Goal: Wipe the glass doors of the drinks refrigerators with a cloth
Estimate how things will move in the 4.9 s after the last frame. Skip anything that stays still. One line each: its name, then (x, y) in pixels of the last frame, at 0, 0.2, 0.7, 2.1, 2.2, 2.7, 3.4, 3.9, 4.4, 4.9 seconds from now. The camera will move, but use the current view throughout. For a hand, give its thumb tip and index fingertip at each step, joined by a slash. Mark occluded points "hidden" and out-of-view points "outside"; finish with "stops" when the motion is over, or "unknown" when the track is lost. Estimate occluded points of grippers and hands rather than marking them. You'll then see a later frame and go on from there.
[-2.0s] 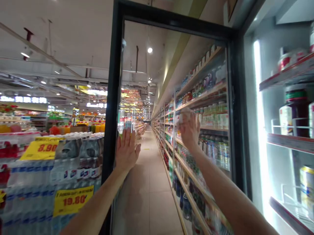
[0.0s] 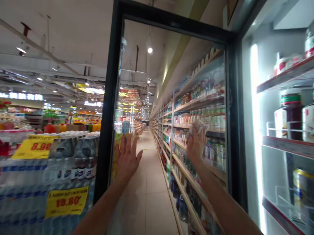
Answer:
light grey cloth: (198, 129) (167, 138) (185, 132) (190, 142) (192, 143) (168, 152) (176, 149) (206, 146) (169, 156) (197, 152)
left hand: (140, 150)/(135, 137) (139, 151)/(136, 138) (140, 151)/(136, 138) (141, 164)/(140, 152) stops
right hand: (187, 140)/(188, 130) (170, 147)/(166, 137) (170, 145)/(172, 134) (177, 155)/(178, 143) (179, 156)/(181, 145) (173, 160)/(170, 150) (178, 158)/(180, 145) (188, 157)/(194, 146) (174, 166)/(173, 154) (185, 164)/(189, 153)

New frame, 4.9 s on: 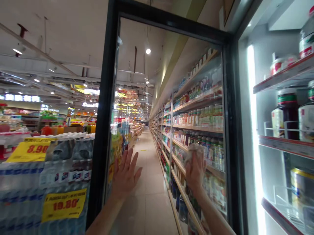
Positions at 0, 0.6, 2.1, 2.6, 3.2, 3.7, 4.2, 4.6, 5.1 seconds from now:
light grey cloth: (195, 153) (157, 169) (176, 163) (218, 148) (191, 144) (203, 127) (204, 117) (173, 124) (151, 133)
left hand: (139, 166)/(137, 154) (139, 166)/(137, 154) (139, 166)/(137, 154) (139, 167)/(137, 154) (138, 167)/(137, 154) (139, 166)/(137, 154) (139, 166)/(137, 154) (137, 167)/(137, 155) (156, 144)/(155, 133)
right hand: (183, 165)/(187, 154) (166, 176)/(163, 164) (177, 172)/(175, 160) (207, 153)/(219, 146) (191, 151)/(195, 138) (191, 133)/(197, 123) (197, 124)/(202, 116) (173, 132)/(174, 120) (173, 138)/(176, 125)

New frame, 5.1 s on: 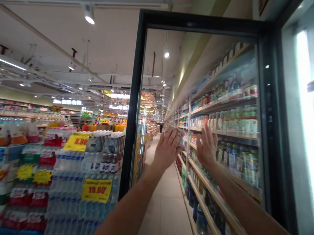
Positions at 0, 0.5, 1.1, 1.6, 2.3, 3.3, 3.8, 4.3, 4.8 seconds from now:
light grey cloth: (173, 134) (164, 134) (180, 158) (171, 128) (166, 129) (147, 120) (165, 161) (151, 133) (163, 156)
left hand: (178, 145)/(178, 134) (179, 156)/(181, 144) (184, 164)/(194, 158) (180, 147)/(186, 137) (178, 145)/(183, 134) (163, 138)/(168, 127) (167, 160)/(177, 153) (160, 151)/(166, 142) (165, 162)/(174, 155)
right hand: (196, 140)/(201, 127) (197, 141)/(199, 128) (200, 142)/(201, 129) stops

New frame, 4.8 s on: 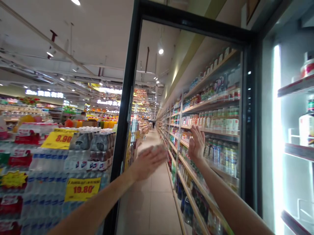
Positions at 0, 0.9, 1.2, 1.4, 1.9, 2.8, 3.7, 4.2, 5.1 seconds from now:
light grey cloth: (155, 153) (151, 124) (151, 132) (163, 151) (166, 132) (174, 144) (191, 141) (213, 149) (189, 155)
left hand: (157, 159)/(165, 151) (160, 145)/(168, 137) (157, 148)/(165, 142) (164, 154)/(173, 148) (170, 145)/(178, 139) (175, 147)/(185, 140) (149, 150)/(147, 135) (149, 159)/(152, 147) (153, 159)/(155, 148)
right hand: (191, 139)/(191, 128) (192, 139)/(191, 128) (191, 139)/(190, 129) (191, 139)/(190, 129) (191, 140)/(192, 128) (190, 140)/(192, 128) (184, 143)/(182, 138) (195, 160)/(196, 149) (191, 165)/(188, 156)

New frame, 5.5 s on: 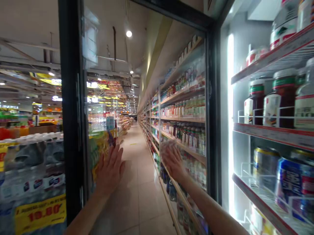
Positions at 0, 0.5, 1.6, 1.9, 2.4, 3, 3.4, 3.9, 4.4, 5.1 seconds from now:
light grey cloth: (169, 150) (188, 150) (180, 116) (156, 117) (152, 94) (88, 132) (102, 154) (161, 106) (154, 124) (160, 133)
left hand: (123, 161)/(122, 149) (123, 160)/(123, 149) (123, 160)/(122, 149) (122, 160)/(122, 149) (115, 164)/(119, 151) (90, 173)/(85, 158) (95, 163)/(89, 146) (112, 149)/(109, 133) (117, 147)/(115, 132) (124, 147)/(124, 133)
right hand: (176, 156)/(171, 148) (182, 160)/(179, 152) (177, 124)/(175, 115) (164, 122)/(159, 113) (141, 111)/(135, 99) (97, 146)/(82, 139) (115, 154)/(98, 150) (149, 123)/(146, 111) (155, 133)/(152, 121) (164, 141)/(161, 130)

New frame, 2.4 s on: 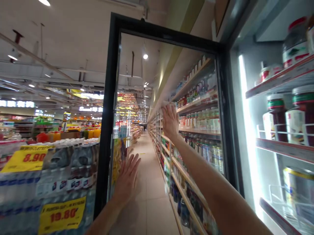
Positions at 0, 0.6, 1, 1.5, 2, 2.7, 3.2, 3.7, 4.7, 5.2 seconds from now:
light grey cloth: (168, 108) (117, 141) (126, 161) (176, 120) (169, 135) (174, 144) (199, 143) (180, 150) (172, 151) (189, 141)
left hand: (135, 171)/(139, 160) (117, 177)/(117, 163) (122, 168)/(120, 153) (133, 157)/(133, 143) (138, 155)/(138, 142) (143, 156)/(144, 143) stops
right hand: (158, 123)/(154, 113) (123, 154)/(112, 147) (136, 162)/(123, 157) (166, 134)/(163, 123) (171, 144)/(168, 133) (179, 153)/(176, 142) (191, 155)/(190, 144) (180, 162)/(176, 152) (177, 159)/(173, 149) (175, 158)/(174, 147)

